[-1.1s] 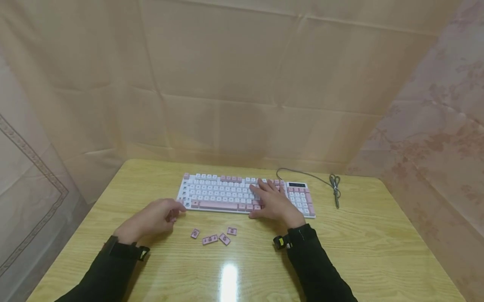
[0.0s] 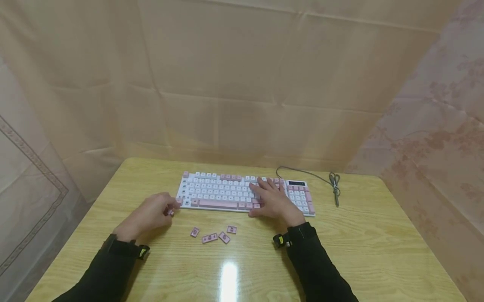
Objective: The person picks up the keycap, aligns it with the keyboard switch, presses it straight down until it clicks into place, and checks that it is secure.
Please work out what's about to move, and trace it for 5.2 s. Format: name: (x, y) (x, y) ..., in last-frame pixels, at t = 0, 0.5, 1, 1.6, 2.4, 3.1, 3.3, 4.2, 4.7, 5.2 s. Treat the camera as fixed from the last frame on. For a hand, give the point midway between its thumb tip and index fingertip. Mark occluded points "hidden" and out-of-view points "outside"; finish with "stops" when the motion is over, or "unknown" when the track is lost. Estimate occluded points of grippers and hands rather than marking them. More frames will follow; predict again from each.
small square pink keycap: (172, 213) (174, 211) (175, 209) (176, 207) (183, 181) stops
left hand: (176, 213) (178, 212) (179, 211) (181, 211) (185, 184) (186, 181) (186, 181) (189, 187) (190, 190) (189, 192)

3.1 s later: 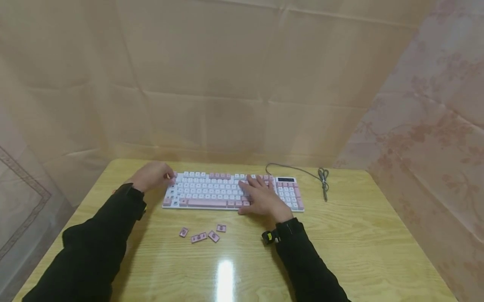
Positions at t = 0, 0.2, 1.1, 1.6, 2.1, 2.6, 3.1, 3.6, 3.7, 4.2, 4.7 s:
left hand: (174, 181) (174, 181) (177, 187) (178, 190) (178, 192) (192, 193) (221, 215) (228, 232) (227, 233) (225, 232) (224, 224)

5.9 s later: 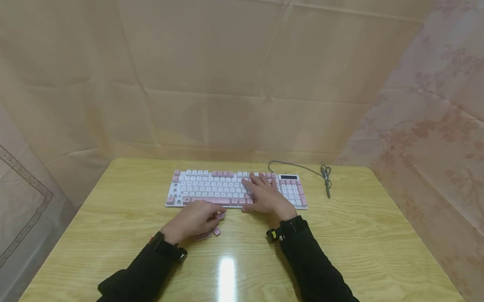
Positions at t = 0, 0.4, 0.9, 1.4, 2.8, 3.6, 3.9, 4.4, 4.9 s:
medium pink keycap: (221, 216) (219, 216) (216, 211) (194, 193) (174, 184) stops
left hand: (225, 218) (223, 217) (221, 212) (206, 196) (178, 185) (176, 185) (176, 186) (177, 187) (177, 191)

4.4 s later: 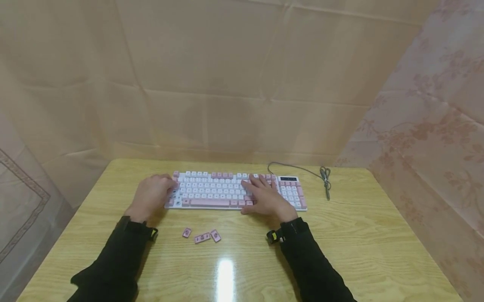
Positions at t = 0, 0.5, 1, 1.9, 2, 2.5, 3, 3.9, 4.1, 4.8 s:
small pink keycap: (187, 233) (187, 233) (187, 233) (187, 233) (187, 233) (187, 233) (187, 229) (185, 218) (185, 222) (186, 217)
left hand: (176, 189) (176, 192) (174, 191) (180, 196) (186, 200) (191, 234) (190, 232) (190, 220) stops

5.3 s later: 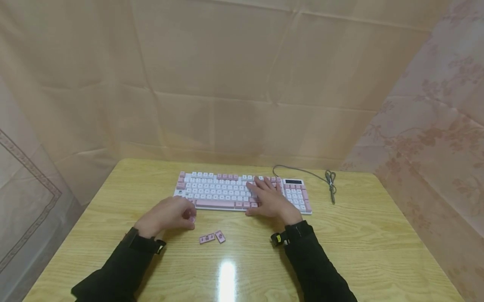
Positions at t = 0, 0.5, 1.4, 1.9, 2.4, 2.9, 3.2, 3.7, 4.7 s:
small pink keycap: (192, 220) (187, 205) (184, 201) (183, 201) (182, 200) (183, 201) (183, 202) (183, 201) hidden
left hand: (195, 225) (192, 210) (188, 204) (187, 202) (186, 201) (186, 202) (187, 203) (187, 202) (188, 196)

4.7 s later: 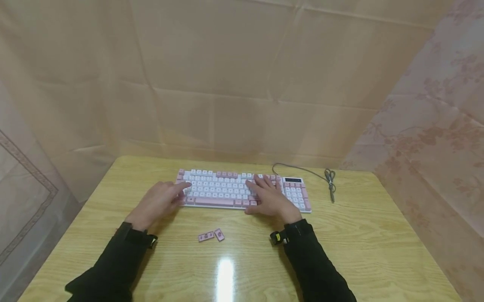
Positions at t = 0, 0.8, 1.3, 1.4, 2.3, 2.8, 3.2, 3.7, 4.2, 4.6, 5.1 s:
long pink keycap: (206, 237) (206, 237) (206, 237) (206, 237) (206, 237) (207, 236) (206, 235) (204, 227) (204, 224) (203, 225) (205, 229)
left hand: (187, 194) (187, 197) (187, 196) (187, 197) (213, 228) (209, 241) (208, 237) (207, 228) (209, 223) (204, 227) (210, 228)

